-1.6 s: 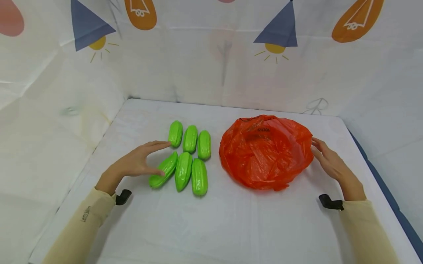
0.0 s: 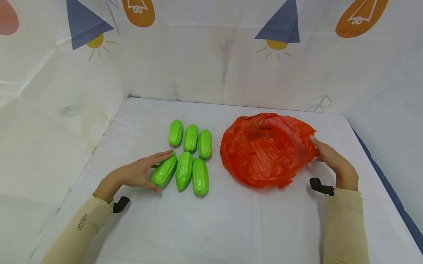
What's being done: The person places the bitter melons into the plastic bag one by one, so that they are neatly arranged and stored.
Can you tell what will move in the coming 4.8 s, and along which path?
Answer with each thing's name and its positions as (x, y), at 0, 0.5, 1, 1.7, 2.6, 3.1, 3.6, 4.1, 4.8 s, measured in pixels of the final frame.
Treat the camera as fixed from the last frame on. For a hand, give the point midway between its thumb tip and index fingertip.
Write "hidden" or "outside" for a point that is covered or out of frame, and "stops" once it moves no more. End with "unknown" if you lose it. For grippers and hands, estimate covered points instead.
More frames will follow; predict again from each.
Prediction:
green bitter melon: (165, 170) (163, 166) (174, 152) (200, 146) (238, 137) (254, 137) (263, 140) (263, 142) (266, 143)
left hand: (165, 175) (164, 170) (176, 158) (202, 150) (243, 140) (260, 139) (271, 141) stops

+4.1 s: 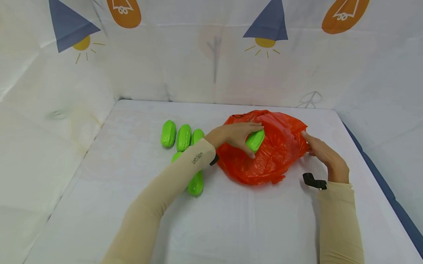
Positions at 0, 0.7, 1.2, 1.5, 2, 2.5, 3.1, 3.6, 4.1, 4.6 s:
left hand: (262, 142) (265, 141) (263, 144) (262, 144) (260, 144) (260, 142) (257, 133) (225, 124) (197, 131) (174, 133)

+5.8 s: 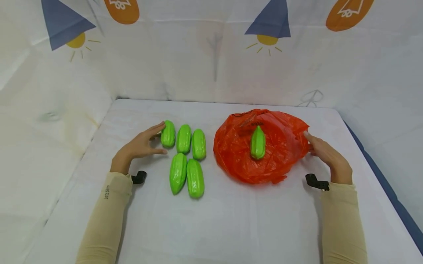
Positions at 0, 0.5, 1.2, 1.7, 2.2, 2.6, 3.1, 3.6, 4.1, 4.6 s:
green bitter melon: (168, 134) (169, 135) (167, 134) (170, 126) (180, 128) (192, 123) (222, 121) (253, 127) (267, 130) (276, 135)
left hand: (165, 138) (165, 138) (164, 136) (166, 130) (176, 132) (189, 127) (220, 125) (253, 130) (268, 134) (279, 138)

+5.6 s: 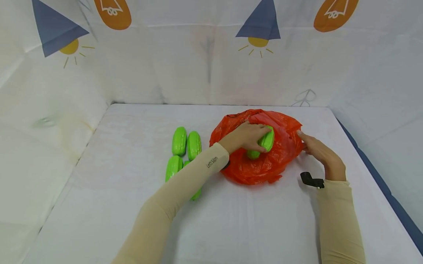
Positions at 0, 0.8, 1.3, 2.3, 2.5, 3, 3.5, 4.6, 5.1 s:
left hand: (272, 141) (272, 146) (269, 147) (272, 143) (270, 141) (247, 131) (211, 133) (179, 143) (179, 142)

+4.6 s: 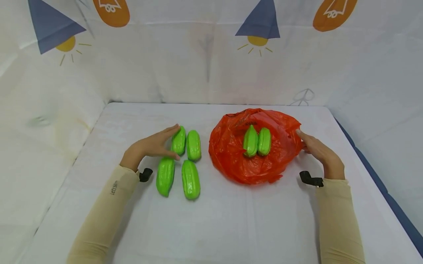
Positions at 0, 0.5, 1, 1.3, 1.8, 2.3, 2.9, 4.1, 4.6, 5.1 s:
green bitter melon: (178, 141) (178, 141) (179, 140) (178, 136) (182, 133) (188, 133) (202, 128) (274, 130) (282, 138) (282, 142)
left hand: (179, 142) (179, 141) (179, 141) (178, 138) (182, 135) (187, 134) (202, 129) (279, 132) (288, 140) (288, 144)

